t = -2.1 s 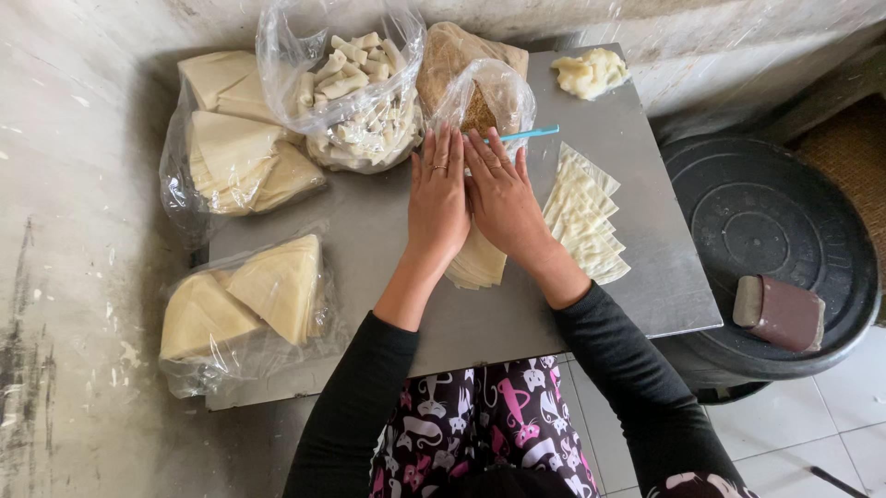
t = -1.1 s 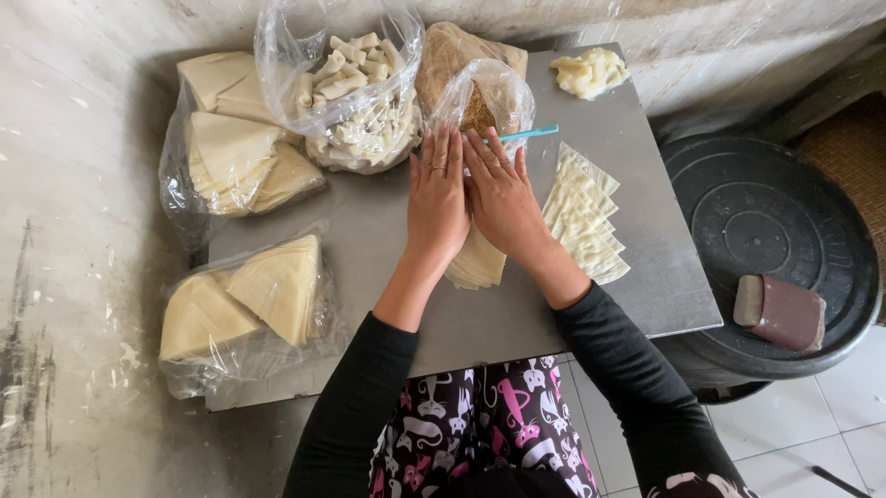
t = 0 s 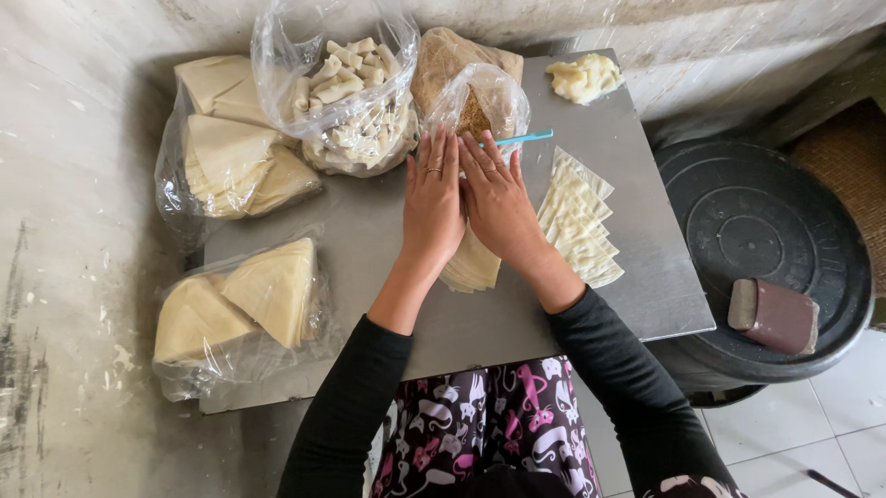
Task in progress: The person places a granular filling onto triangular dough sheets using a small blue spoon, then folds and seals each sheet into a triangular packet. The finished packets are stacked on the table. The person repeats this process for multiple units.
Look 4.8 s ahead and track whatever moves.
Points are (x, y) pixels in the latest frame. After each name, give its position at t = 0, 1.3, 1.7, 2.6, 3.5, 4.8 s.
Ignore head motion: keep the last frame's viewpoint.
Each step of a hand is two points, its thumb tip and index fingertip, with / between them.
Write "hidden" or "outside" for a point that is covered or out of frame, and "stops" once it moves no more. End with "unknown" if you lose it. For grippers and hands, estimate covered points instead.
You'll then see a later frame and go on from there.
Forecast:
small blue spoon: (511, 140) (511, 140) (511, 140) (511, 140) (511, 140) (485, 147)
small fanned stack of yellow dough sheets: (472, 261) (472, 261) (472, 261) (437, 231) (395, 224) (395, 224)
triangular dough sheet: hidden hidden hidden hidden (575, 247) (480, 240)
left hand: (457, 180)/(451, 135) (466, 184)/(457, 136) (469, 187)/(458, 140) (423, 232)/(405, 216) (544, 280)/(540, 270) (456, 237)/(446, 225)
right hand: (465, 184)/(462, 141) (475, 182)/(467, 141) (476, 181)/(469, 145) (489, 164)/(485, 133) (595, 246)/(594, 241) (511, 156)/(510, 145)

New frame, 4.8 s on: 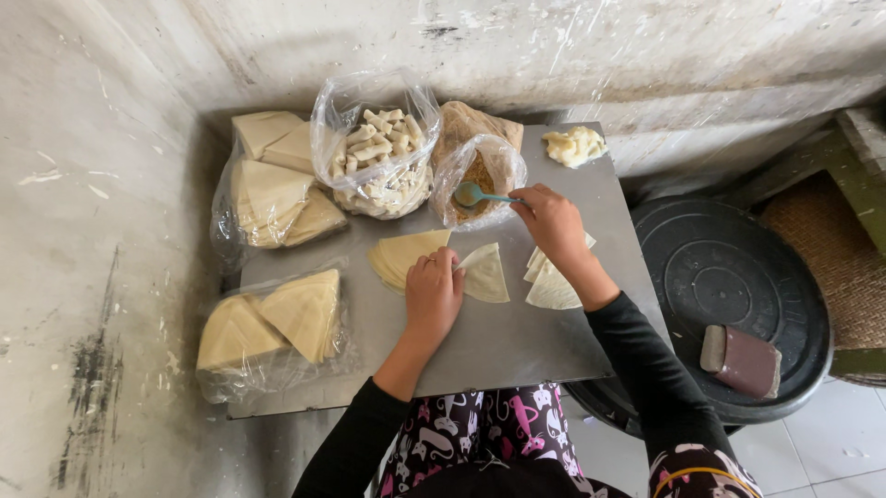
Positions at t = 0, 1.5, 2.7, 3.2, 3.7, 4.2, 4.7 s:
small blue spoon: (491, 196) (494, 204) (508, 277) (512, 277) (500, 201) stops
left hand: (463, 271)/(454, 261) (465, 282)/(456, 263) (479, 302)/(458, 271) (480, 305)/(459, 271) (466, 302)/(458, 275) (467, 309)/(462, 283) (467, 294)/(465, 290)
right hand: (513, 205)/(513, 196) (514, 207)/(513, 198) (536, 287)/(533, 274) (545, 289)/(539, 279) (499, 250)/(509, 235) (498, 297)/(509, 285) (482, 309)/(488, 285)

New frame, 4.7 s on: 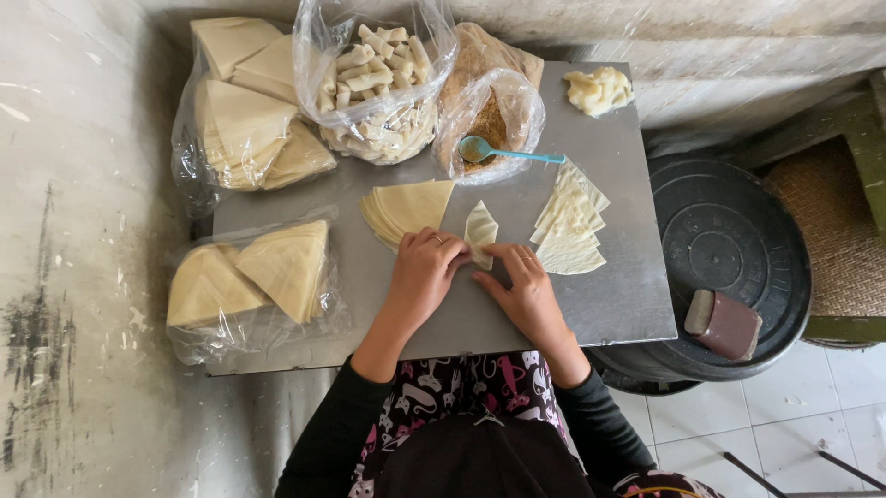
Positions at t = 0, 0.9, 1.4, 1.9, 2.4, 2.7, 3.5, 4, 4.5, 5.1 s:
triangular dough sheet: (480, 237) (479, 231) (475, 230) (473, 239) (478, 220) (485, 164) hidden hidden hidden hidden
triangular dough sheet: hidden hidden hidden hidden hidden hidden (563, 240) (565, 244) (609, 228) (510, 235)
left hand: (466, 257)/(464, 253) (472, 246)/(463, 244) (469, 248)/(463, 244) (467, 245)/(456, 235) (447, 217)/(440, 203) (458, 218)/(449, 205) (508, 248)/(532, 236) (511, 249)/(533, 239) (513, 251)/(535, 240) (476, 203)/(461, 199)
right hand: (482, 274)/(490, 249) (492, 246)/(496, 241) (487, 249)/(486, 236) (488, 251)/(487, 238) (500, 229)/(477, 205) (500, 178)/(503, 155) (552, 277)/(553, 269) (558, 282)/(555, 265) (650, 215)/(637, 211) (511, 256)/(509, 234)

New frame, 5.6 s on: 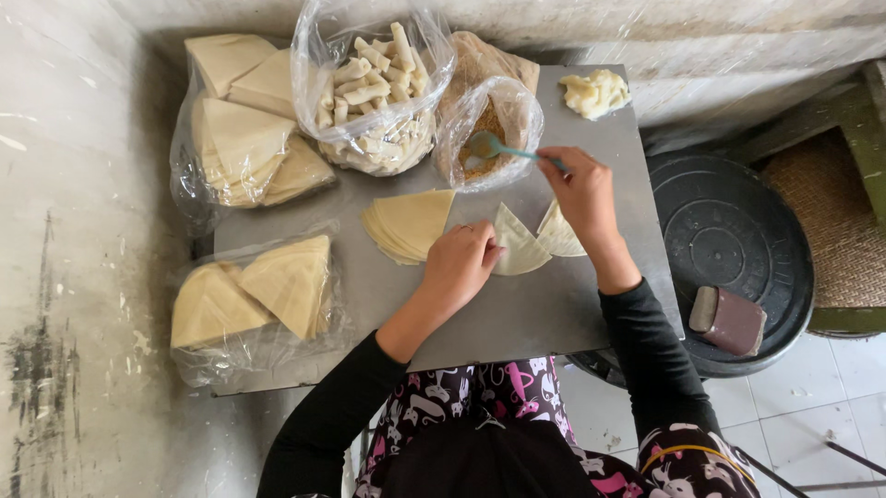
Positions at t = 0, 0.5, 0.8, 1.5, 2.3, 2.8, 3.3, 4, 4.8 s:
small blue spoon: (516, 152) (504, 174) (511, 162) (545, 252) (526, 169) (509, 161) stops
left hand: (502, 250)/(487, 245) (505, 259)/(488, 240) (502, 260)/(488, 239) (513, 271)/(488, 228) (509, 276)/(489, 236) (505, 279)/(501, 233) (497, 270)/(503, 260) (503, 255)/(496, 251) (507, 254)/(494, 246)
right hand: (540, 161)/(541, 151) (529, 177)/(527, 168) (539, 168)/(537, 159) (574, 265)/(571, 251) (553, 186)/(554, 172) (537, 261)/(553, 251) (541, 258)/(554, 254) (519, 256)/(518, 248) (526, 251)/(527, 242)

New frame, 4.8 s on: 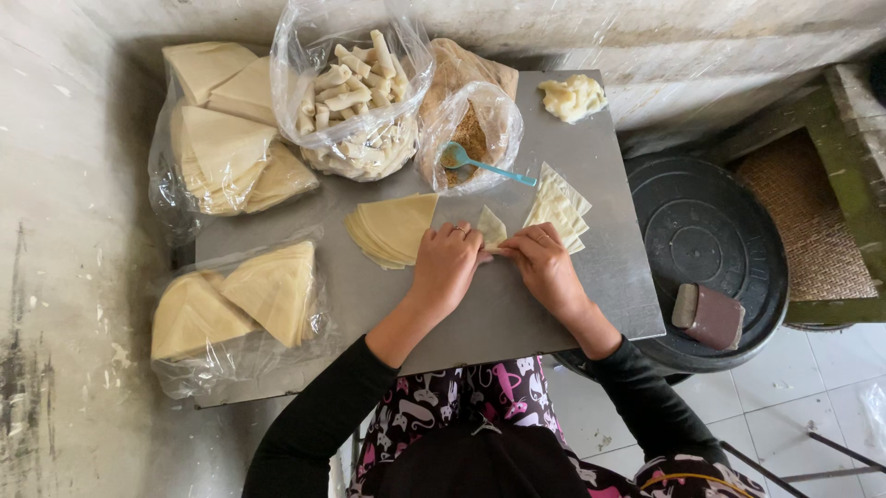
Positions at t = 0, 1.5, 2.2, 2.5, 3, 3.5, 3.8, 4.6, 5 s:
triangular dough sheet: (491, 234) (487, 241) (483, 207) (469, 103) hidden hidden hidden hidden hidden
triangular dough sheet: hidden hidden hidden hidden (537, 228) (550, 219) (586, 203) (474, 239) (481, 239)
left hand: (489, 256)/(476, 248) (484, 247)/(469, 226) (470, 211)/(452, 190) (478, 220)/(464, 197) (492, 237)/(486, 214) (524, 264)/(527, 223) (527, 270)/(529, 224) (445, 208)/(438, 208) (473, 244)/(462, 236)
right hand: (508, 252)/(508, 244) (510, 266)/(497, 248) (499, 212)/(491, 191) (481, 122)/(498, 108) (533, 230)/(532, 218) (555, 231)/(555, 225) (624, 191)/(609, 188) (500, 225)/(494, 211) (507, 187)/(511, 172)

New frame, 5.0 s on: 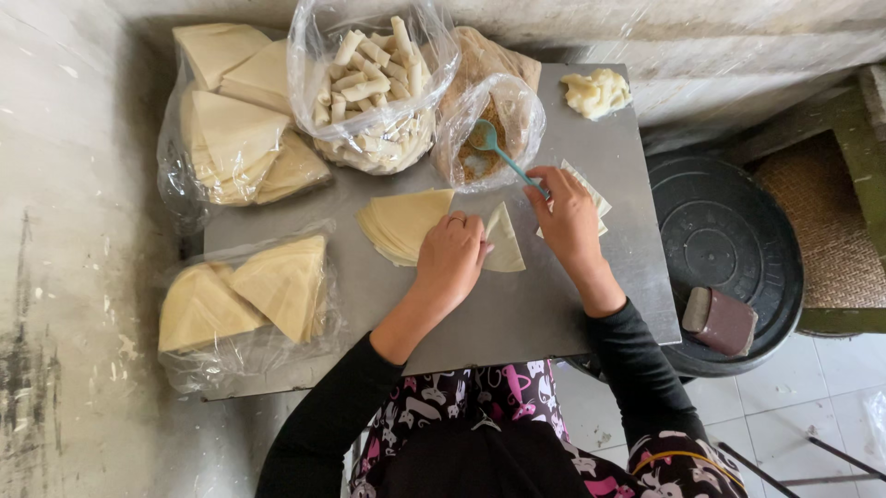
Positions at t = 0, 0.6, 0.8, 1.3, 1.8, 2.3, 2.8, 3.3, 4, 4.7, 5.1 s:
small blue spoon: (511, 163) (515, 155) (515, 164) (515, 165) (521, 230) (510, 280) (532, 220) (505, 185) stops
triangular dough sheet: (500, 242) (498, 235) (491, 246) (491, 250) (481, 266) (477, 262) (477, 263) (478, 263) (474, 256) stops
left hand: (489, 246)/(478, 236) (487, 230)/(489, 207) (474, 243)/(473, 212) (473, 258)/(467, 229) (470, 281)/(449, 251) (472, 280)/(447, 248) (465, 280)/(443, 247) (457, 277)/(442, 249) (455, 286)/(463, 275) (459, 266)/(455, 261) (464, 264)/(453, 264)
right hand: (527, 189)/(533, 173) (540, 181)/(542, 167) (533, 186)/(535, 171) (543, 179)/(540, 172) (561, 247)/(555, 236) (549, 299)/(549, 288) (570, 247)/(572, 237) (513, 269)/(532, 258) (479, 287)/(484, 268) (475, 266)/(484, 258) (486, 268)/(489, 261)

